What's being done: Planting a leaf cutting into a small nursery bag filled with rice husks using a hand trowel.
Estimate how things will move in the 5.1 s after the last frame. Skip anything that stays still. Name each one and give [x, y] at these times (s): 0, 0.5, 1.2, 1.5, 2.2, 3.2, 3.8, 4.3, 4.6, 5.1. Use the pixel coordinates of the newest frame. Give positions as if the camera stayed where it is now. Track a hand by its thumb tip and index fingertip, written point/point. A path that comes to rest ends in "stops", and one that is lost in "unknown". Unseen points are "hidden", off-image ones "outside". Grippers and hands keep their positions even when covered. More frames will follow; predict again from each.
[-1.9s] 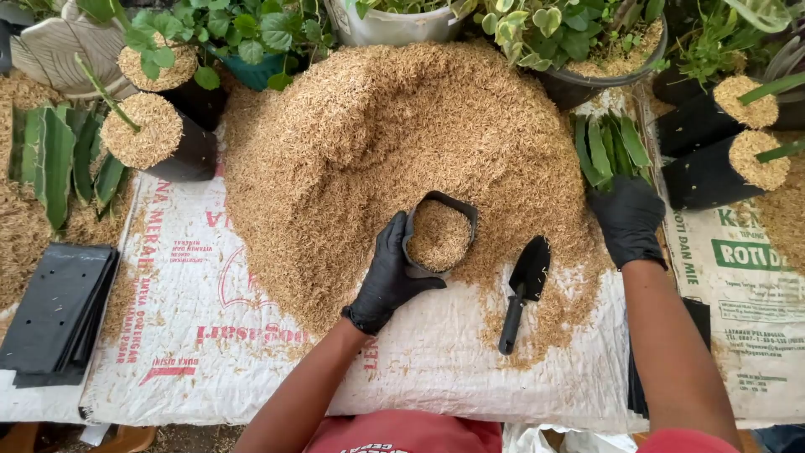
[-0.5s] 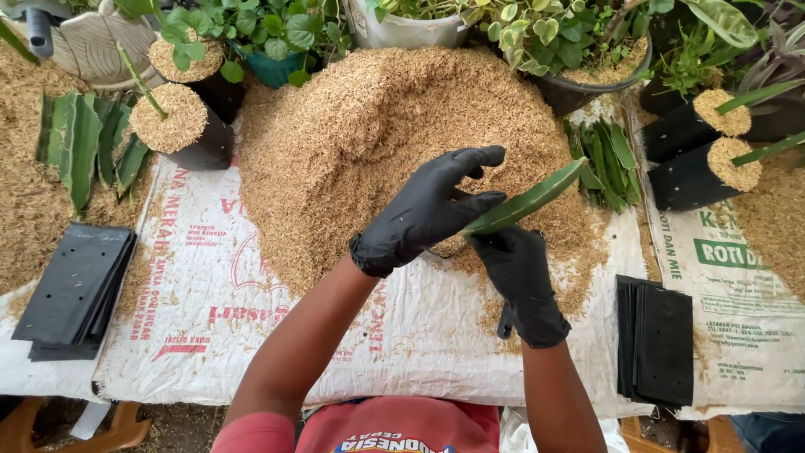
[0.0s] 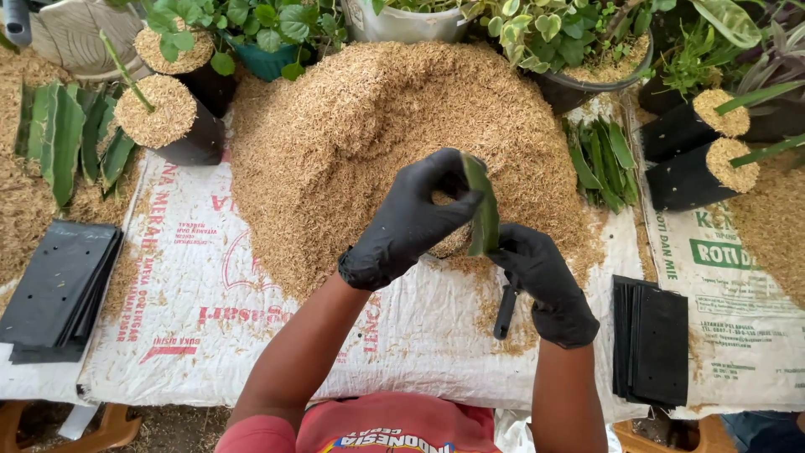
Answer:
green leaf cutting: [482, 208] [474, 210] [461, 191] [460, 191] [452, 192] [465, 180] stops
black hand trowel: [509, 299] [509, 299] [509, 299] [509, 299] [509, 299] [546, 294] [522, 280] [523, 232] [534, 242] [524, 255]
left hand: [484, 197]/[482, 176] [472, 171]/[447, 158] [457, 191]/[464, 169] [458, 190]/[466, 171] [465, 203]/[461, 179] [480, 179]/[482, 176] [471, 190]/[473, 181] [466, 192]/[468, 169] [468, 192]/[466, 169] [471, 175]/[471, 172]
right hand: [486, 250]/[485, 239] [487, 240]/[467, 246] [465, 197]/[484, 161] [463, 176]/[469, 158] [484, 223]/[500, 215] [571, 337]/[586, 321] [553, 308]/[554, 301] [536, 255]/[541, 251] [560, 274]/[559, 265] [571, 294]/[567, 279]

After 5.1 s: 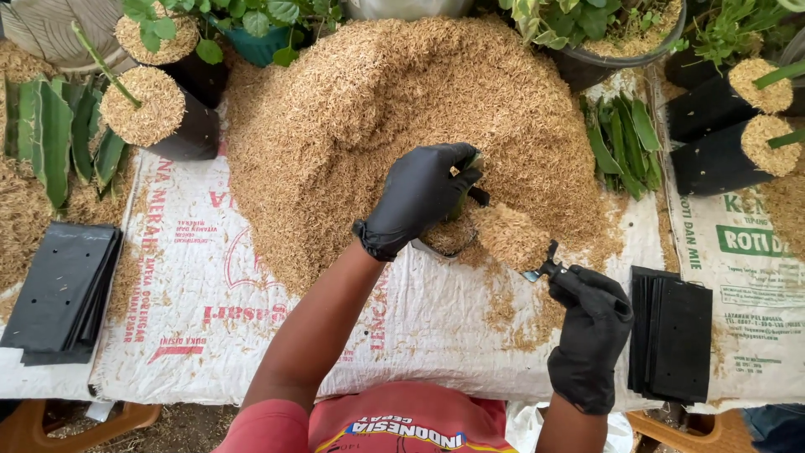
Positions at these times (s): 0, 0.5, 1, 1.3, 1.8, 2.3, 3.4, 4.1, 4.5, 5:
black hand trowel: [538, 262] [499, 253] [517, 216] [518, 196] [520, 232] [497, 255] [556, 261] [531, 159] [501, 158] [489, 154]
left hand: [479, 169]/[479, 165] [481, 179]/[479, 163] [483, 185]/[481, 168] [478, 191]/[481, 172] [481, 191]/[480, 171] [479, 194]/[480, 175] [481, 193]/[481, 171] [480, 202]/[486, 183] [479, 200]/[482, 181] [480, 198]/[480, 178]
right hand: [587, 292]/[583, 276] [541, 262]/[539, 252] [523, 209]/[523, 195] [537, 205]/[533, 194] [539, 215]/[542, 215] [523, 245]/[521, 248] [536, 306]/[543, 264] [535, 138]/[549, 120] [496, 134]/[500, 132] [481, 135]/[489, 136]

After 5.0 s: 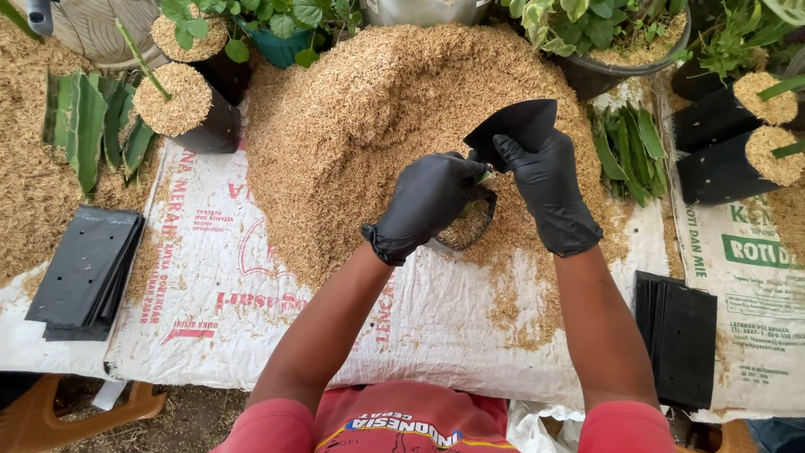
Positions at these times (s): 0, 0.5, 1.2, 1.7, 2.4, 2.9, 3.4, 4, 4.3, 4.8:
green leaf cutting: [482, 179] [477, 189] [475, 191] [470, 194] stops
black hand trowel: [496, 148] [505, 156] [517, 182] [521, 197] [485, 236] [476, 235] [468, 228] [496, 206] [501, 205] [482, 227]
right hand: [489, 135]/[497, 136] [509, 148]/[513, 160] [521, 163]/[526, 176] [515, 181]/[516, 182] [491, 234]/[489, 229] [478, 232]/[467, 223] [465, 222]/[456, 214] [491, 205]/[490, 199] [499, 202]/[500, 193] [477, 221]/[475, 216]

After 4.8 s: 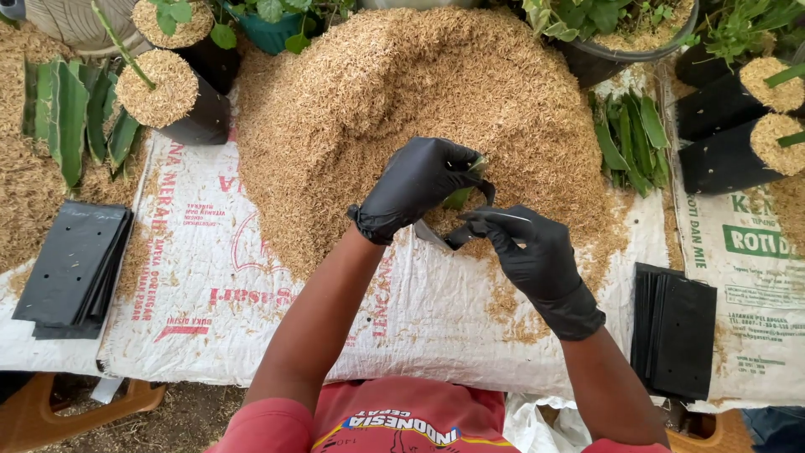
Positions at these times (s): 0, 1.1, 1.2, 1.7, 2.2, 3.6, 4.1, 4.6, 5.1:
black hand trowel: [481, 223] [508, 149] [491, 143] [561, 135] [506, 281] [543, 216] [552, 235] [561, 244] [506, 250]
left hand: [489, 181]/[484, 163] [478, 192]/[480, 171] [481, 194]/[481, 171] stops
right hand: [475, 216]/[473, 211] [507, 145]/[514, 148] [488, 138]/[494, 144] [571, 122]/[583, 118] [509, 262]/[514, 277] [552, 232]/[568, 220] [579, 257]/[578, 252] [602, 265]/[603, 257] [543, 258]/[543, 253]

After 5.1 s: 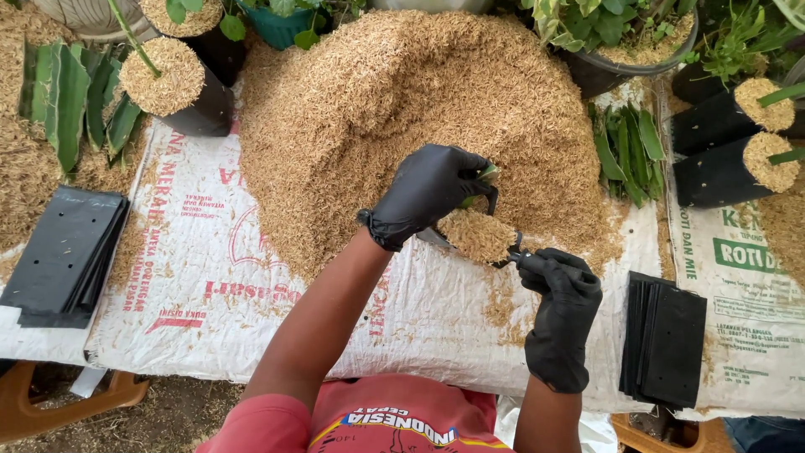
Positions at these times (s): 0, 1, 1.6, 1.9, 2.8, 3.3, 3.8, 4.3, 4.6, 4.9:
black hand trowel: [509, 252] [530, 238] [553, 279] [543, 244] [541, 221] [532, 185] [527, 181] [549, 184] [546, 203] [596, 193]
left hand: [493, 193]/[492, 170] [497, 189]/[494, 169] [495, 191]/[493, 179] [495, 192]/[496, 176] [496, 199]/[495, 188] [492, 202]/[493, 188] [489, 187]/[497, 186] [491, 193]/[500, 177] stops
right hand: [546, 261]/[545, 256] [553, 226]/[559, 227] [600, 272]/[597, 273] [577, 247]/[577, 249] [588, 227]/[584, 222] [546, 187]/[555, 173] [550, 194]/[543, 179] [563, 175]/[570, 165] [580, 187]/[579, 187] [655, 229]/[638, 217]

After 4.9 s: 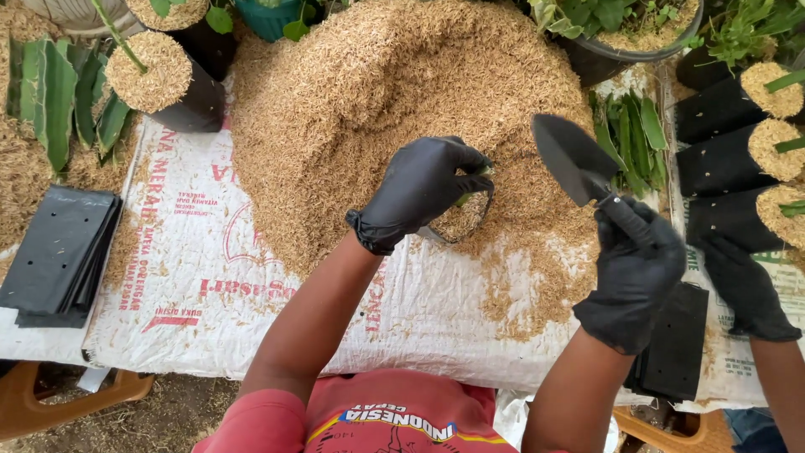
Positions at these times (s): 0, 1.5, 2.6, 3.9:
black hand trowel: [594, 186] [486, 122] [499, 137] [491, 215]
right hand: [654, 223]/[637, 210] [463, 129]/[473, 116] [499, 140]/[513, 152] [485, 211]/[484, 203]

